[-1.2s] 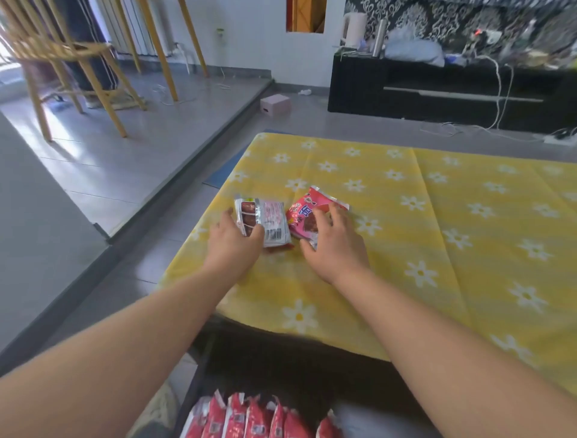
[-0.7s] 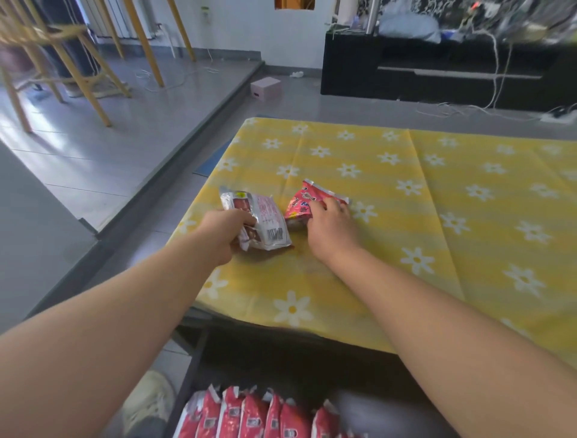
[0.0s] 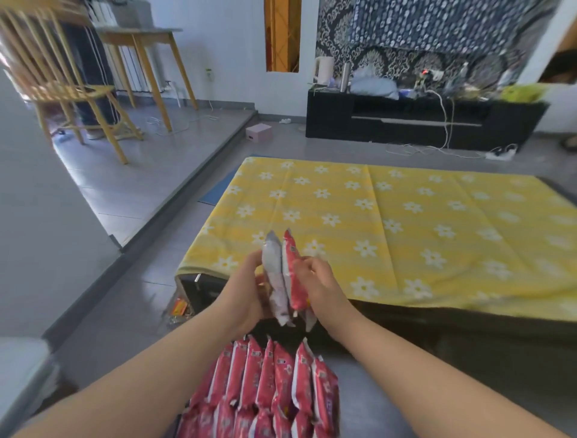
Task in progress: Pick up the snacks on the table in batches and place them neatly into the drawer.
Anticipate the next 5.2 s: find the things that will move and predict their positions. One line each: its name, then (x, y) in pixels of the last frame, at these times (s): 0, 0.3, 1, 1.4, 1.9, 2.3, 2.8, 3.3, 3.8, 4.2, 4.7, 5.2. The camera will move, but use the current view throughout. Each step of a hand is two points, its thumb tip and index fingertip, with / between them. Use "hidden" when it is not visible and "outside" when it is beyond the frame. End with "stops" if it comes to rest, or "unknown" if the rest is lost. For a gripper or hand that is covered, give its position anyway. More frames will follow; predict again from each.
pink and silver snack packet: (275, 278) (296, 315) (286, 350) (286, 354) (333, 365) (376, 393) outside outside outside outside outside outside
pink snack packet: (294, 271) (331, 323) (356, 374) (334, 386) (348, 427) (348, 427) (348, 427) (349, 392) (352, 379) (348, 381) (346, 374) (344, 374)
left hand: (266, 251)/(289, 263) (296, 306)/(292, 296) (283, 346)/(271, 335) (293, 350)/(272, 331) (310, 376)/(334, 344) (305, 375)/(311, 358) (298, 386)/(304, 368) (303, 363)/(300, 333) (306, 373)/(290, 345) (307, 368)/(292, 336) (311, 372)/(292, 352) (289, 364)/(269, 345)
right hand: (290, 267)/(294, 277) (304, 315)/(301, 286) (349, 347)/(348, 352) (321, 372)/(336, 355) (308, 349)/(353, 320) (364, 379)/(371, 357) (316, 433)/(341, 424) (323, 375)/(342, 365) (321, 390)/(354, 394) (317, 396)/(343, 404) (321, 402)/(344, 364) (319, 391)/(342, 366)

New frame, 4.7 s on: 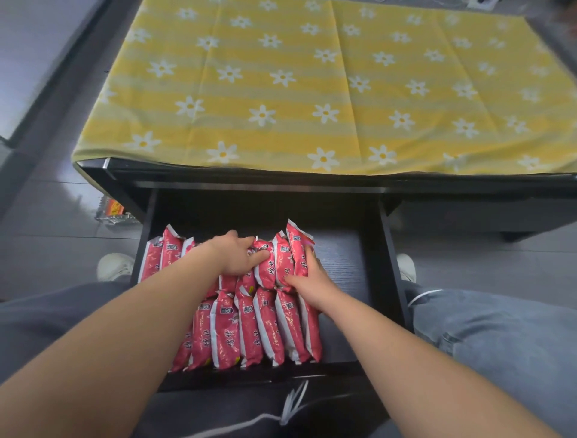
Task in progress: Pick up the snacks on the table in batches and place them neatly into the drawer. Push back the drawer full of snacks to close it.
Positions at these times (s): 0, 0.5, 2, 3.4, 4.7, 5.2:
pink snack packet: (299, 250) (296, 250) (301, 304) (301, 304) hidden hidden
black table drawer: (272, 289) (272, 289) (272, 289) (266, 258) (265, 210) (261, 203)
left hand: (268, 251)/(248, 235) (243, 247)/(221, 232) (270, 270)/(263, 234) (220, 290)/(225, 241) (216, 249)/(224, 208) (219, 246)/(226, 210)
right hand: (280, 275)/(302, 240) (277, 267)/(300, 241) (272, 283)/(296, 232) (313, 284)/(309, 236) (317, 255)/(305, 216) (311, 231)/(306, 195)

